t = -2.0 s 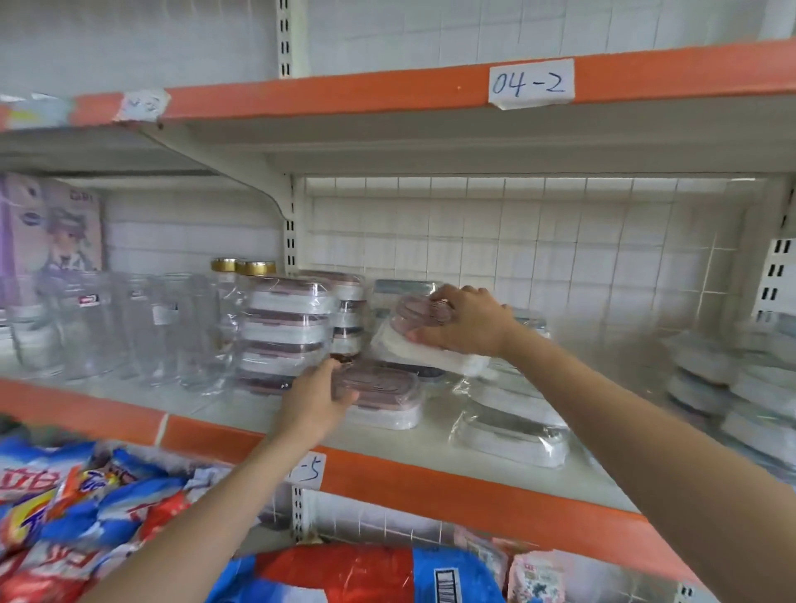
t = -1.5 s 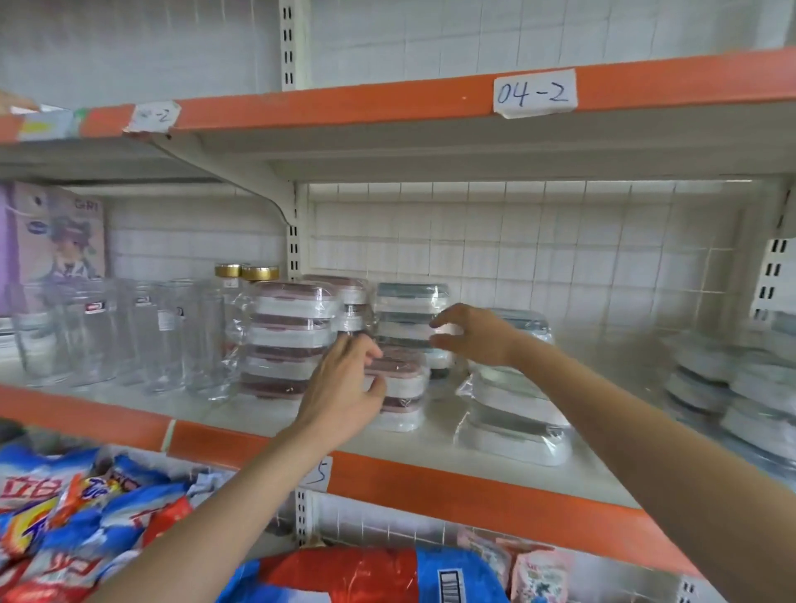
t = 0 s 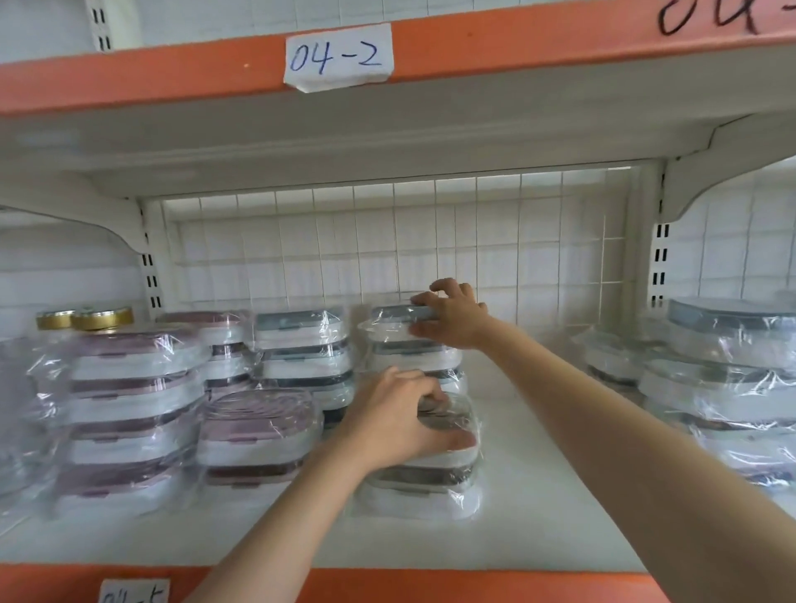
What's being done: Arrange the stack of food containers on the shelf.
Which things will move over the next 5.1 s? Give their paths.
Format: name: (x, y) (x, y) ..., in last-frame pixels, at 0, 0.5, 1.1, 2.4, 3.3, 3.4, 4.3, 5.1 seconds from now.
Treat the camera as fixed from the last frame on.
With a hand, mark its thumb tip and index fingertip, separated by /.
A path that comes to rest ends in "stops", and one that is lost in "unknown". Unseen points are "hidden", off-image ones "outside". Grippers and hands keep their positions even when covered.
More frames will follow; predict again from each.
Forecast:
blue-lidded wrapped food container: (734, 333) (734, 333) (704, 319) (555, 440) (521, 407) stops
green-lidded wrapped food container: (721, 390) (721, 390) (721, 390) (721, 390) (702, 388) (697, 381) (391, 390) (404, 394)
green-lidded wrapped food container: hidden hidden hidden (627, 359) hidden hidden (616, 353) (549, 439)
left hand: (477, 438)/(446, 402) (493, 439)/(441, 394) (583, 383)/(565, 349) (543, 446)/(540, 413) (726, 397)/(671, 341) (722, 434)/(662, 348) (394, 434)/(388, 357) (403, 455)/(390, 360)
right hand: (407, 328)/(412, 296) (524, 351)/(520, 310) (656, 318)/(654, 282) (662, 346)/(642, 348) (718, 364)/(666, 326) (741, 345)/(676, 316) (610, 379)/(610, 335) (493, 445)/(507, 394)

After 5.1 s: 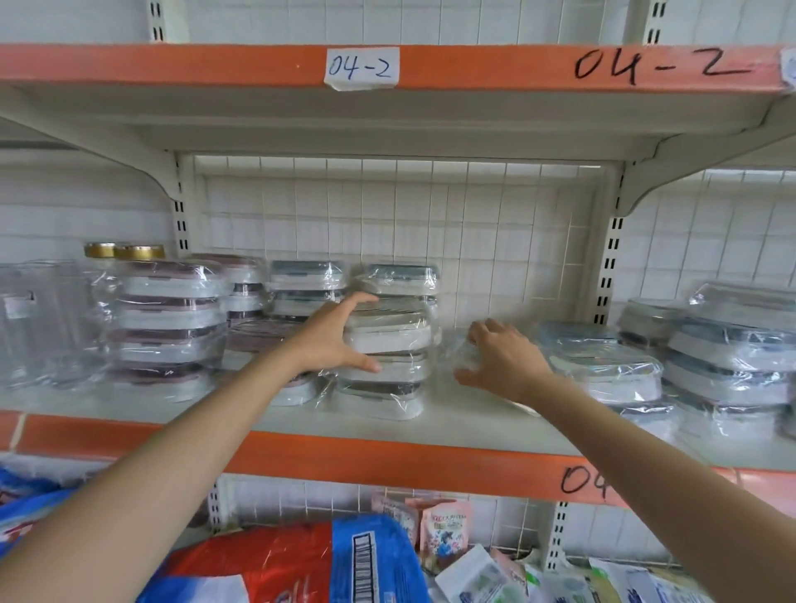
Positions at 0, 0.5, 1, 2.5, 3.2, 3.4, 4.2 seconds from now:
green-lidded wrapped food container: (495, 370) (490, 371) (378, 294) (393, 295) stops
green-lidded wrapped food container: (606, 374) (606, 374) (606, 374) (598, 376) (500, 411) stops
blue-lidded wrapped food container: (578, 338) (578, 338) (578, 338) (578, 338) (553, 332) (493, 328) (486, 339)
blue-lidded wrapped food container: (644, 420) (644, 420) (644, 420) (644, 420) (644, 420) (644, 420) (614, 364)
left hand: (382, 370)/(379, 301) (366, 338)/(355, 296) (356, 337)/(337, 303) (603, 391)/(568, 338) (526, 418)/(507, 377) (518, 413)/(499, 377) (611, 372)/(575, 338)
right hand: (452, 371)/(468, 337) (449, 373)/(488, 326) (352, 299)/(359, 269) (638, 327)/(606, 318) (551, 341)/(561, 317) (495, 336)/(493, 306) (633, 297)/(612, 292)

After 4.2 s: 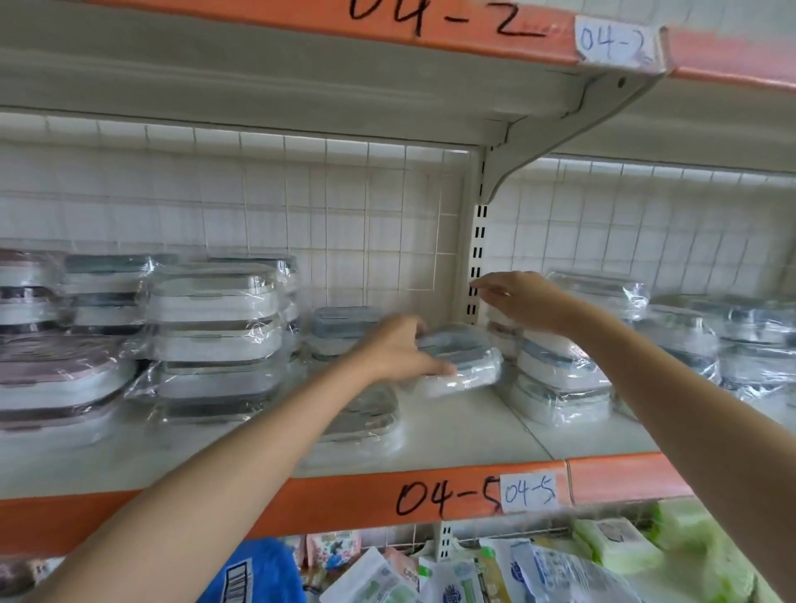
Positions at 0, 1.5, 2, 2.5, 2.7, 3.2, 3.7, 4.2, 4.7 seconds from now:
green-lidded wrapped food container: (358, 425) (358, 425) (358, 425) (358, 425) (358, 425) (388, 412) (439, 397) (377, 407) (344, 409)
blue-lidded wrapped food container: (455, 362) (346, 305) stops
pink-lidded wrapped food container: hidden (308, 255) (60, 316) (39, 329) stops
pale-lidded wrapped food container: (599, 295) (599, 295) (599, 295) (599, 295) (599, 295) (599, 295) (577, 295) (509, 301) (442, 392)
left hand: (458, 368)/(431, 333) (176, 324)/(186, 325) outside (14, 354)/(21, 350) (152, 354)/(157, 353) (399, 433)/(396, 377) (458, 414)/(446, 359) (391, 424)/(382, 371) (354, 428)/(347, 375)
right hand: (483, 287)/(467, 283) (261, 286)/(316, 221) outside/(20, 256) (71, 262)/(74, 235) (252, 259)/(240, 249) (476, 346)/(454, 331) (548, 318)/(575, 267) (500, 313)/(501, 266) (475, 372)/(447, 339)

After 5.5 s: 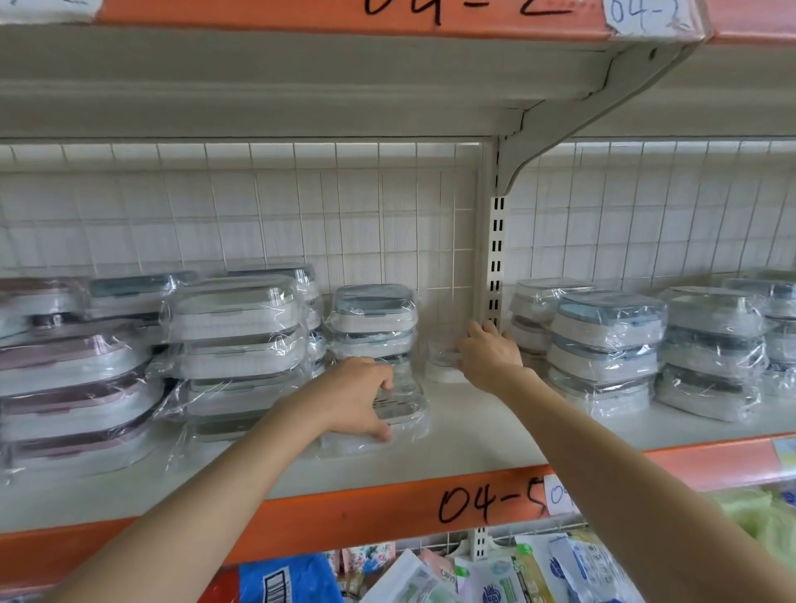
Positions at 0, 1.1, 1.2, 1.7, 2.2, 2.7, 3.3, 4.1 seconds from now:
pale-lidded wrapped food container: (450, 362) (467, 356) stops
blue-lidded wrapped food container: (608, 320) (518, 309) (477, 319) (461, 366) (497, 406) stops
blue-lidded wrapped food container: (603, 359) (608, 359) (606, 359) (629, 351) (515, 355) (532, 373) (512, 370) (389, 275)
green-lidded wrapped food container: (599, 395) (599, 395) (599, 395) (599, 395) (599, 395) (606, 396) (609, 336) (479, 346)
left hand: (398, 430)/(392, 384) (514, 295)/(476, 274) (474, 305)/(442, 283) (456, 368)/(425, 328) (476, 396)/(439, 335) (542, 404)/(528, 341) (500, 393)/(489, 327) (397, 294)/(358, 255)
right hand: (466, 356)/(459, 348) (618, 380)/(584, 328) (598, 385)/(573, 329) (594, 387)/(602, 314) (504, 383)/(486, 323) (609, 420)/(579, 354) (579, 329)/(620, 310) (472, 367)/(475, 309)

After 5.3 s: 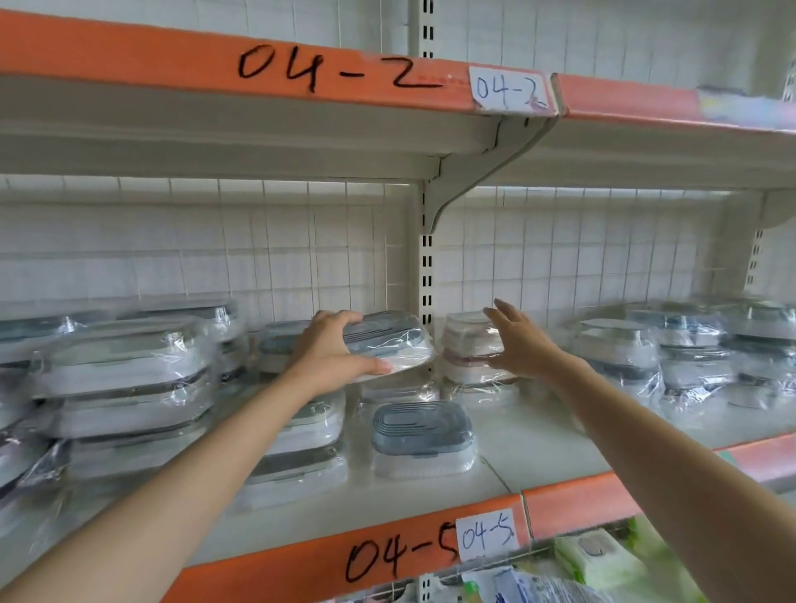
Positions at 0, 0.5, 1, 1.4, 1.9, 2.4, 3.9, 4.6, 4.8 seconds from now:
blue-lidded wrapped food container: (386, 344) (342, 308) (300, 278) (274, 275) (331, 321) (369, 327) hidden hidden hidden
green-lidded wrapped food container: (473, 334) (462, 329) (301, 371) (278, 385) (284, 386) stops
pink-lidded wrapped food container: (475, 368) (475, 368) (475, 368) (475, 368) (462, 363) (477, 365) (338, 329) outside outside
left hand: (391, 364)/(364, 311) (349, 330)/(316, 284) (307, 301)/(272, 255) (280, 298)/(247, 249) (333, 348)/(307, 286) (372, 353)/(351, 289) (327, 320)/(296, 288) outside outside
right hand: (484, 362)/(484, 305) (457, 350)/(467, 312) (312, 392)/(307, 349) (288, 391)/(300, 355) (473, 375)/(466, 332) (486, 394)/(488, 347) (361, 371)/(365, 283) (244, 340)/(243, 298) (245, 345)/(242, 329)

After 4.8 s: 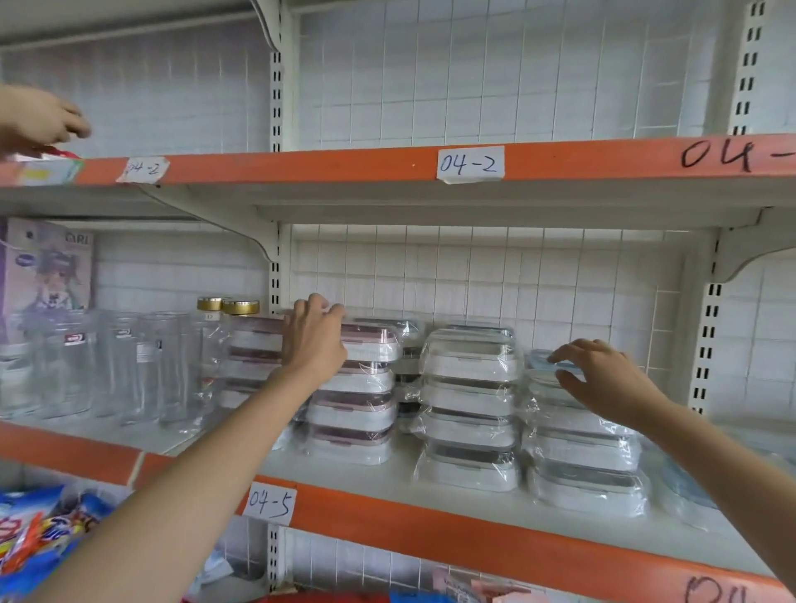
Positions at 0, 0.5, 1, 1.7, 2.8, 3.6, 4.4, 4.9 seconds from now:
blue-lidded wrapped food container: hidden outside outside (733, 453) (583, 347) (554, 347) stops
green-lidded wrapped food container: (793, 474) (793, 474) (793, 474) (793, 474) hidden (762, 470) (532, 363) (510, 363)
left hand: (334, 334)/(345, 305) (572, 417)/(592, 392) (779, 491)/(745, 438) (740, 431)/(690, 415) (634, 406)/(592, 398) (628, 396)/(587, 376) (602, 399)/(600, 382) outside
right hand: (555, 364)/(545, 351) (641, 380)/(609, 373) outside (777, 484)/(738, 431) (615, 350)/(604, 327) (777, 461)/(772, 456) (601, 372)/(582, 335) outside

